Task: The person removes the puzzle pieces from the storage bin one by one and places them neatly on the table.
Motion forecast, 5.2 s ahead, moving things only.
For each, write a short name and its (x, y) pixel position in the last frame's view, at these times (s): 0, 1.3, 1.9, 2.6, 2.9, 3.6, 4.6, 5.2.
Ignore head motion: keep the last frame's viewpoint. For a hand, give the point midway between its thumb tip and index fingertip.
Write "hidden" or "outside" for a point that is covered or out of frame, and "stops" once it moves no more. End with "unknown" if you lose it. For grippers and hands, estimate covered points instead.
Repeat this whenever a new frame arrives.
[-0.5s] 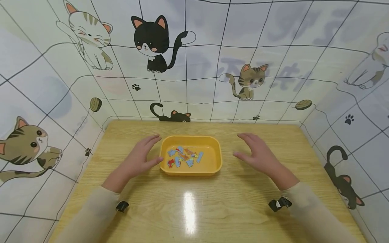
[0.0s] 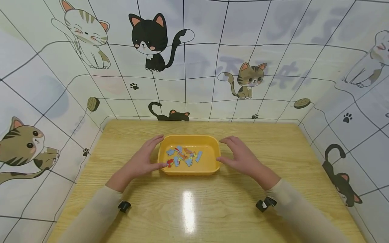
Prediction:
narrow light blue puzzle piece: (199, 156) (198, 156) (198, 157) (195, 160) (196, 159) (211, 144) (231, 141) (230, 145)
right hand: (221, 150) (201, 161) (201, 160) (203, 159) (205, 159) (219, 147) (238, 146) (236, 149)

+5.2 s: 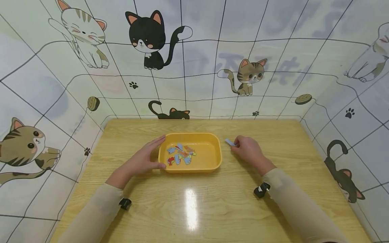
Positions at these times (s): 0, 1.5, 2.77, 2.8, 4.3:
blue and yellow puzzle piece: (189, 158) (189, 158) (189, 158) (189, 158) (196, 145)
right hand: (236, 147) (234, 148) (194, 158) (194, 158) (200, 145)

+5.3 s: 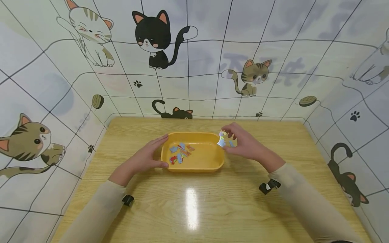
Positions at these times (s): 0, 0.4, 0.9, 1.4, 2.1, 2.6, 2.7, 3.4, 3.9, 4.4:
blue and yellow puzzle piece: (222, 139) (233, 137) (242, 141) (240, 146) stops
right hand: (225, 139) (236, 137) (244, 140) (244, 146) (242, 147) (241, 147) (241, 146) (213, 142) (194, 151) (183, 156)

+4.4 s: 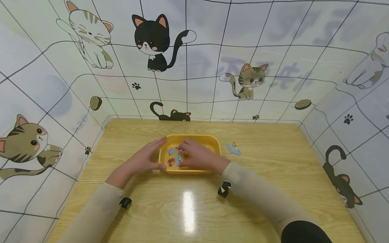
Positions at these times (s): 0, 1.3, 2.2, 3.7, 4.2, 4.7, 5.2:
blue and green puzzle piece: (177, 161) (178, 160) (191, 148) (235, 143) (245, 141) (245, 147) (244, 147)
right hand: (180, 158) (180, 163) (192, 152) (236, 145) (246, 144) (247, 148) (246, 148)

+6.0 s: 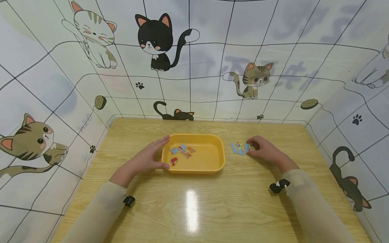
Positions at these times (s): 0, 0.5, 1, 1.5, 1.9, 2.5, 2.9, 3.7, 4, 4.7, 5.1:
right hand: (249, 148) (246, 142) (221, 143) (200, 150) (191, 154) (188, 156) (187, 157) (186, 159) stops

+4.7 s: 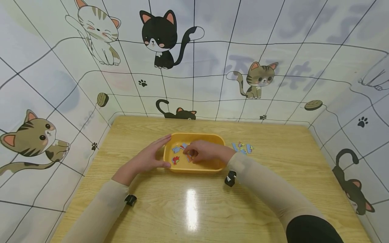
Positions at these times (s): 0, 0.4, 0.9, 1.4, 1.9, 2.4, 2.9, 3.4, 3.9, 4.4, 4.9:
pinkish orange puzzle piece: (190, 157) (190, 157) (195, 154) (209, 149) (225, 146) (240, 145) (254, 145) (259, 147) (259, 149) stops
right hand: (190, 158) (191, 158) (196, 155) (210, 149) (226, 148) (242, 146) (256, 145) (260, 147) (261, 150) stops

